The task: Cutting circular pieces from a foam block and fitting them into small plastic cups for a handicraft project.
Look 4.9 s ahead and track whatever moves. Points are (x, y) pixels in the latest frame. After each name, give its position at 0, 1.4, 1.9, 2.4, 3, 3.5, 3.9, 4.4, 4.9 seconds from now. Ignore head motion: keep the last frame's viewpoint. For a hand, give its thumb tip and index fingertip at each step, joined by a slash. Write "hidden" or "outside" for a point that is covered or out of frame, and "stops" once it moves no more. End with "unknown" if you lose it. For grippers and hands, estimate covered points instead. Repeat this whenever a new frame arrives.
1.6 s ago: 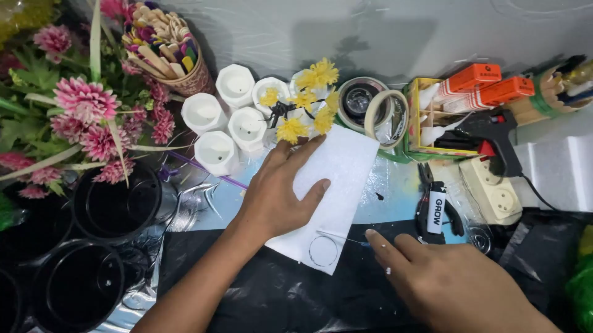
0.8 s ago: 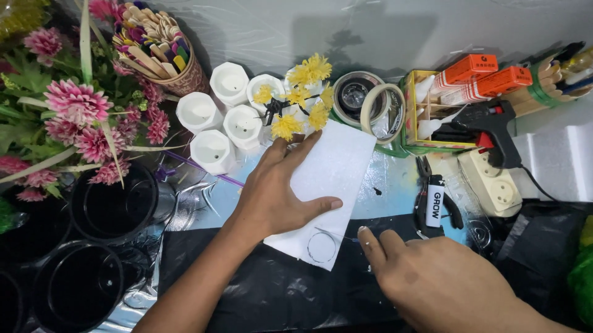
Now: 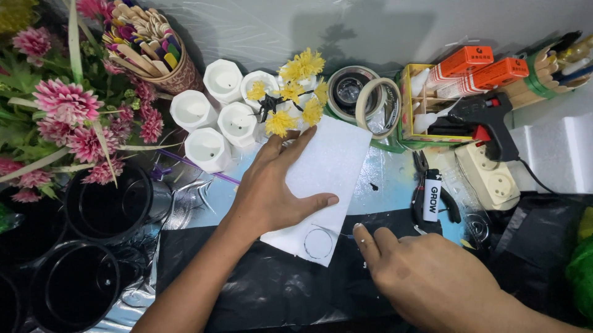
left hand: (335, 200)/(313, 127) (336, 200)/(312, 127) (336, 222)/(307, 126) (326, 246)/(305, 130) stops
right hand: (397, 265)/(359, 228) (392, 264)/(357, 229) (388, 261)/(355, 229) (378, 261)/(355, 229) (403, 276)/(362, 232) (403, 271)/(360, 230) (407, 273)/(361, 230) (390, 259)/(357, 226) (401, 271)/(360, 229)

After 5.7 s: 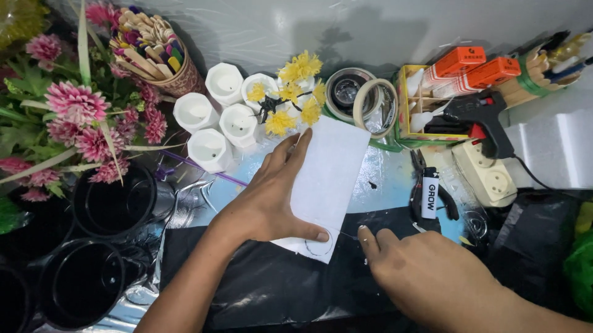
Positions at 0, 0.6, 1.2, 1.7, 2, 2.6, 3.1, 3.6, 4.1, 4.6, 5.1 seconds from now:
large white foam block: (320, 188) (319, 187) (320, 187) (319, 188) (319, 188) (320, 192) (320, 185) (397, 201) (399, 192) stops
blue utility knife: (360, 240) (358, 240) (359, 241) (361, 240) (363, 242) (421, 240) (419, 208) (433, 217) (416, 208) (392, 247) (389, 248)
left hand: (329, 242)/(306, 130) (330, 242)/(307, 129) (329, 242)/(306, 130) (328, 241)/(307, 130) (328, 242)/(308, 130) (333, 231)/(312, 136) (331, 260)/(282, 174) (343, 252)/(344, 182) (361, 235)/(341, 194) (361, 228)/(339, 194) (361, 228)/(335, 192)
right hand: (400, 265)/(361, 228) (395, 260)/(356, 226) (390, 262)/(358, 230) (404, 265)/(362, 230) (402, 264)/(364, 231) (445, 266)/(421, 229) (429, 231)/(419, 196) (437, 236)/(429, 199) (417, 229)/(421, 191) (391, 260)/(394, 233) (386, 263)/(392, 236)

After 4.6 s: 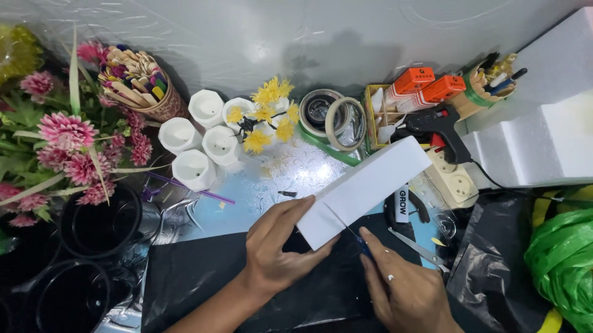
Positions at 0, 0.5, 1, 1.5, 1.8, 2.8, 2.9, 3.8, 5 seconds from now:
blue utility knife: (363, 246) (362, 249) (357, 244) (351, 241) (354, 250) (368, 261) (367, 261) hidden (346, 239)
left hand: (334, 230)/(310, 199) (334, 231)/(308, 198) (332, 230)/(307, 200) (331, 230)/(307, 200) (337, 250)/(311, 211) (338, 260)/(322, 240) (338, 259)/(320, 240) (333, 256)/(318, 235) (322, 233)/(299, 203)
right hand: (364, 259)/(364, 232) (361, 263)/(363, 236) (356, 259)/(360, 231) (350, 258)/(355, 228) (354, 261)/(355, 236) (368, 269)/(361, 239) (367, 269)/(361, 239) (360, 263)/(355, 245) (348, 257)/(344, 225)

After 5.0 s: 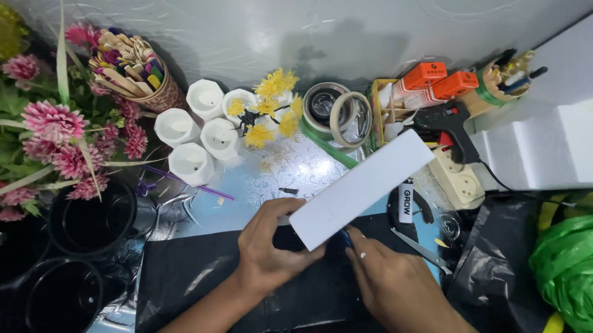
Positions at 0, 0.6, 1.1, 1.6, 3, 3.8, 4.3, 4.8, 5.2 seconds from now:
large white foam block: (362, 190) (359, 188) (360, 187) (360, 188) (367, 191) (383, 187) (383, 185) (380, 184) (375, 174)
left hand: (324, 234)/(301, 203) (325, 229)/(304, 203) (325, 230)/(304, 202) (326, 232)/(304, 203) (342, 224)/(340, 181) (370, 231)/(350, 173) (368, 227)/(359, 178) (361, 223)/(360, 185) (349, 218)/(350, 176)

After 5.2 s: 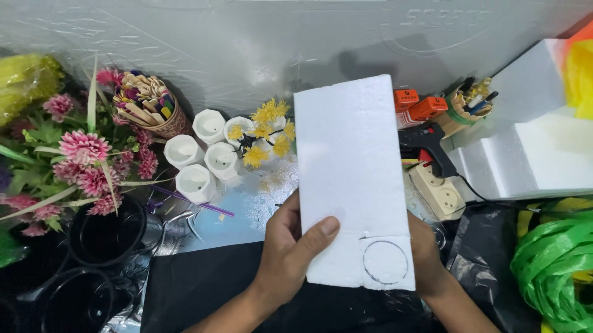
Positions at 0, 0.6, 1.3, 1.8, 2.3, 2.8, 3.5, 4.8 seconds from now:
large white foam block: (354, 183) (344, 203) (305, 177) (300, 167) (306, 170) (315, 176) (323, 178) (329, 184)
blue utility knife: hidden (434, 218) (425, 216) (384, 221) (382, 219) (377, 230) (383, 240) (385, 218)
left hand: (332, 220)/(335, 187) (329, 239)/(297, 188) (312, 211)/(305, 187) (312, 203)/(303, 175) (311, 206)/(306, 177) (319, 210)/(314, 181) (325, 218)/(323, 189) (335, 227)/(337, 196)
right hand: (360, 232)/(360, 210) (426, 228)/(411, 206) (417, 239)/(399, 191) (386, 226)/(367, 213) (384, 224)/(370, 214) (380, 221)/(364, 199) (379, 218)/(377, 227) (382, 219)/(378, 210)

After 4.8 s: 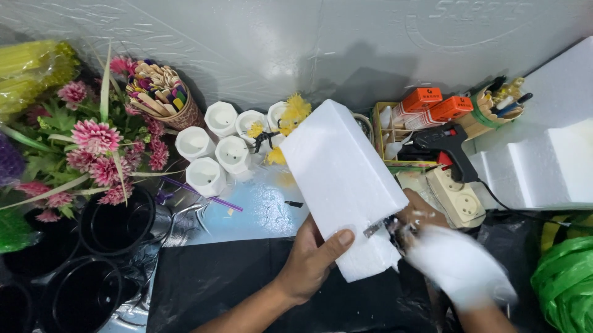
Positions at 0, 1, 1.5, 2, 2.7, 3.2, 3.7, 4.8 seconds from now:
large white foam block: (343, 185) (367, 174) (392, 153) (455, 145) outside (586, 196) (577, 173) (576, 177)
blue utility knife: (398, 222) (438, 202) (463, 198) (526, 204) (545, 277) (545, 285) (553, 272) (478, 288)
small foam piece with circle mark: (459, 266) hidden hidden (403, 310) (334, 226) (331, 219) (327, 202) (327, 209)
left hand: (348, 231)/(350, 198) (388, 251)/(358, 190) unknown
right hand: (395, 223)/(392, 213) (406, 215)/(400, 195) (419, 193)/(423, 162) (489, 193)/(490, 161) outside/(562, 201) outside/(534, 236) outside/(562, 222) (474, 251)/(458, 249)

